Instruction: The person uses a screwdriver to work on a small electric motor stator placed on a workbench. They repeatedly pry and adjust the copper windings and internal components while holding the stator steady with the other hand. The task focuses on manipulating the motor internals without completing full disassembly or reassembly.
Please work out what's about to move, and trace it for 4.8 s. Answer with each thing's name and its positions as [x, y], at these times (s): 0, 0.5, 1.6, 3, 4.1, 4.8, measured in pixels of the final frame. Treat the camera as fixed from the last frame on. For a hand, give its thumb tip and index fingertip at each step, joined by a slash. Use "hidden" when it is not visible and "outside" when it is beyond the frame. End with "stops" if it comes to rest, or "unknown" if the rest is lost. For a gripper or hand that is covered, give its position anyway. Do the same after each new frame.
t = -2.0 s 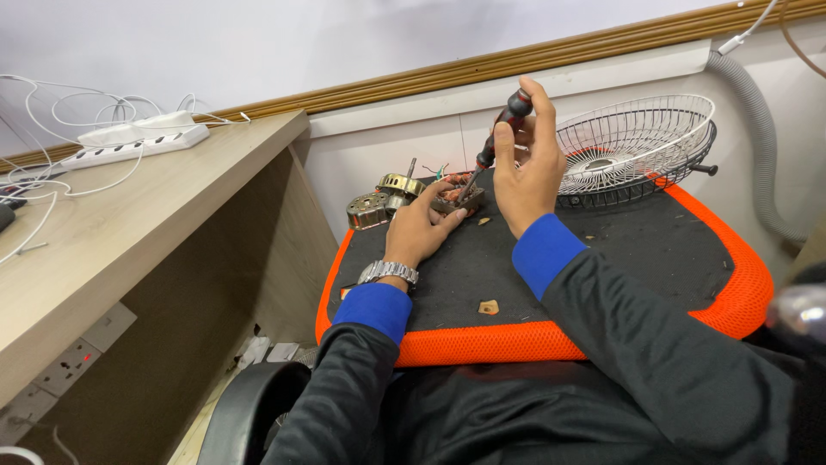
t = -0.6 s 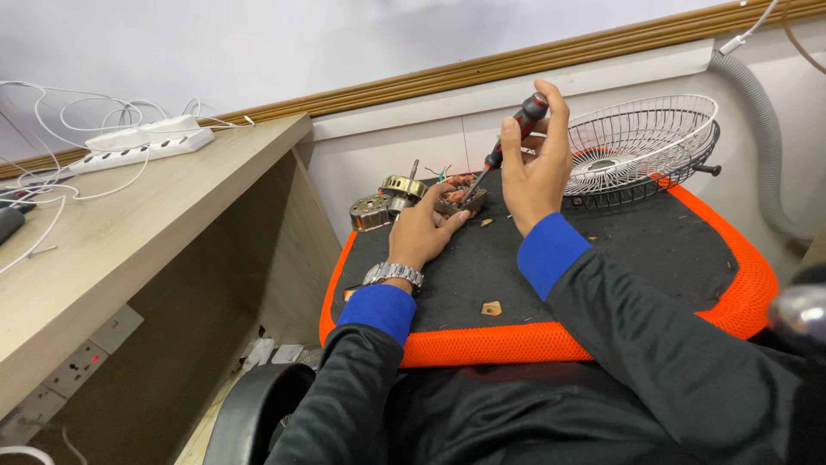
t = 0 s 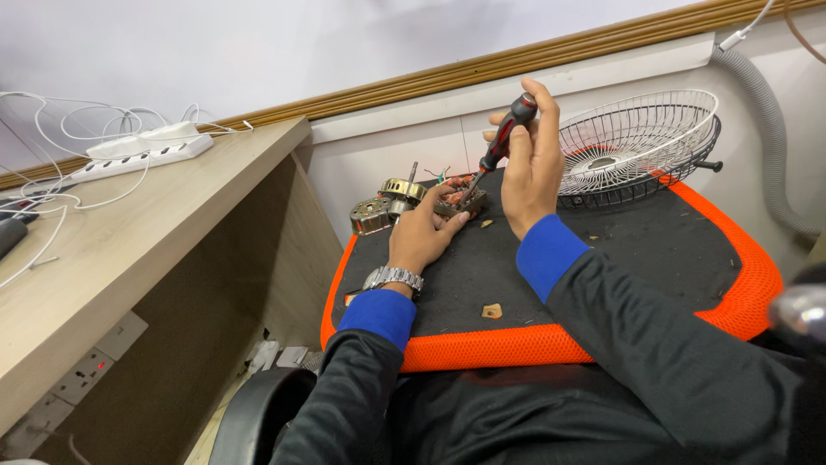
right hand: [520, 125]/[526, 84] [508, 120]/[527, 81] [490, 128]/[520, 82] [490, 123]/[522, 79] [488, 127]/[518, 83] [499, 118]/[521, 74]

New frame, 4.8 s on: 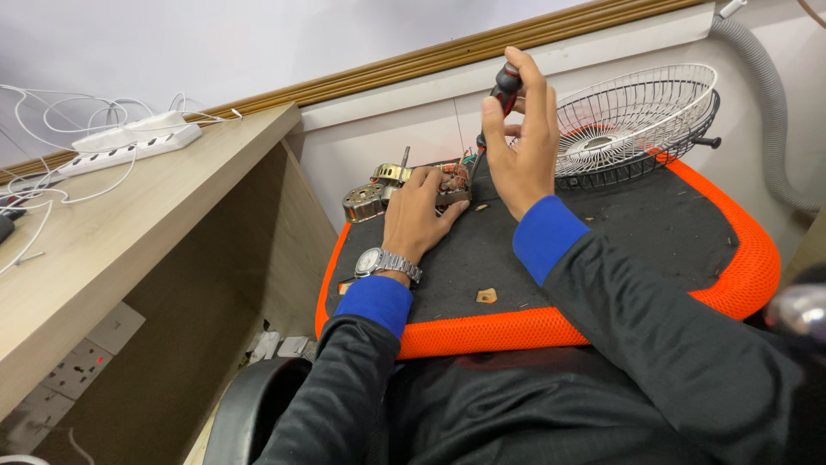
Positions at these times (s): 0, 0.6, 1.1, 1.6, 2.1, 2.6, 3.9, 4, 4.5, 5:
right hand: [490, 99]/[511, 50] [507, 96]/[516, 51] [496, 98]/[509, 55] [499, 95]/[517, 54] [508, 96]/[521, 46] [500, 97]/[507, 52] [503, 99]/[526, 54] [516, 102]/[527, 55] [491, 104]/[512, 65] [515, 98]/[523, 51]

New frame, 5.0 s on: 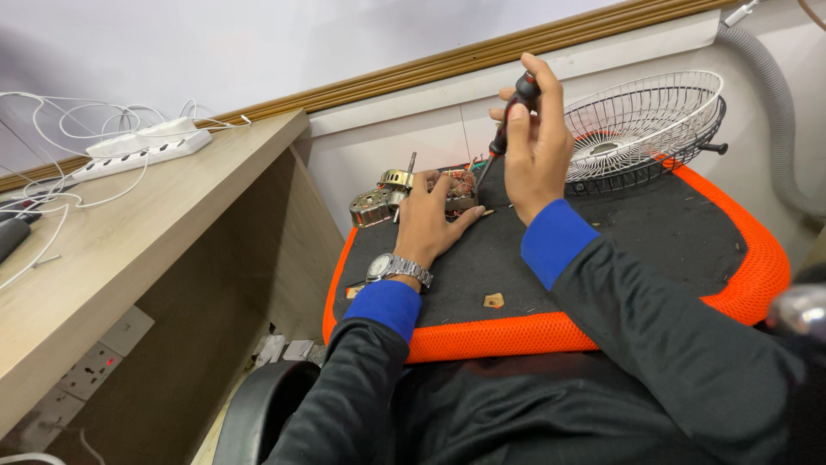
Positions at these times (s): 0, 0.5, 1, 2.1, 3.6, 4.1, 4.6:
right hand: [520, 104]/[527, 59] [520, 103]/[515, 61] [498, 113]/[517, 71] [500, 106]/[520, 64] [541, 100]/[548, 55] [523, 101]/[540, 69] [531, 94]/[544, 58]

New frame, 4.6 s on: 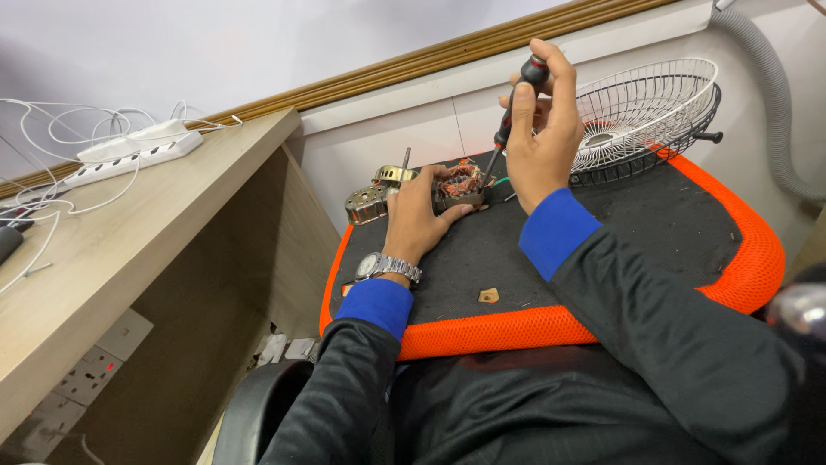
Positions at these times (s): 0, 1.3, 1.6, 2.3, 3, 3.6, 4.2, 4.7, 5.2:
red and black screwdriver: [508, 123] [484, 126] [480, 131] [477, 129] [481, 130] [479, 135] [529, 118] [530, 129] [525, 161]
motor stator with copper windings: [458, 186] [459, 189] [459, 189] [459, 187] [458, 186] [457, 187] [457, 184] [437, 176] [447, 182]
left hand: [467, 210]/[444, 174] [485, 207]/[444, 180] [485, 207]/[444, 175] [484, 206]/[443, 174] [482, 206]/[441, 177] [480, 206]/[440, 176] [480, 203]/[436, 153] [440, 197]/[420, 126] [471, 214]/[444, 155]
right hand: [523, 83]/[535, 45] [477, 107]/[516, 61] [470, 116]/[502, 69] [490, 106]/[491, 63] [480, 107]/[503, 56] [475, 108]/[492, 72] [554, 74]/[585, 45] [548, 81]/[569, 54] [582, 65]/[549, 102]

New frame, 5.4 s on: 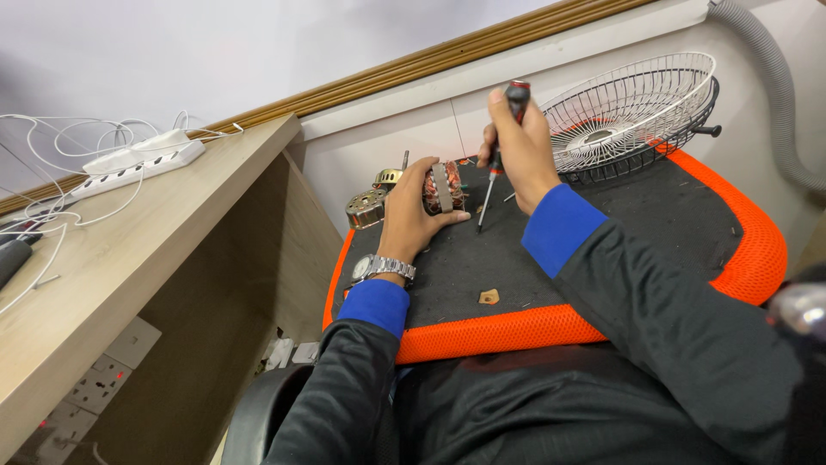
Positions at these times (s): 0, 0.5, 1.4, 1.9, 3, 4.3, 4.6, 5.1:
red and black screwdriver: [499, 155] [484, 179] [494, 115] [491, 125] [475, 161] [506, 117] [498, 124] [497, 139]
right hand: [496, 94]/[497, 115] [464, 176]/[473, 190] [487, 120]/[494, 100] [486, 119]/[480, 126] [462, 141]/[474, 173] [490, 105]/[496, 83] [495, 96]/[489, 91] [473, 133]/[485, 103]

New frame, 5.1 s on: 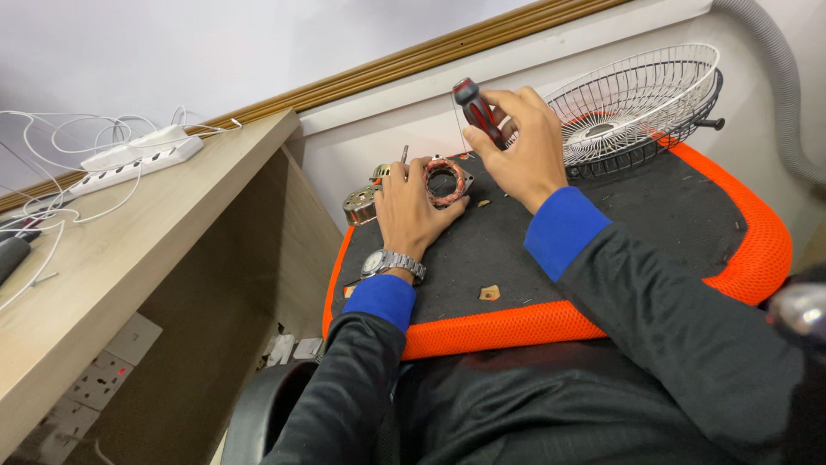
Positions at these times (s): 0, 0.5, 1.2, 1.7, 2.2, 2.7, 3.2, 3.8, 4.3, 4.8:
red and black screwdriver: [496, 134] [483, 114] [466, 120] [464, 115] [463, 115] [478, 113] [470, 117] [473, 121] [467, 117] [466, 120]
right hand: [472, 129]/[484, 98] [475, 99]/[513, 72] [460, 121]/[484, 85] [462, 87]/[483, 63] [461, 102]/[486, 51] [475, 91]/[510, 39] [481, 95]/[490, 46] [472, 102]/[484, 56] [474, 103]/[480, 53] [478, 105]/[483, 51]

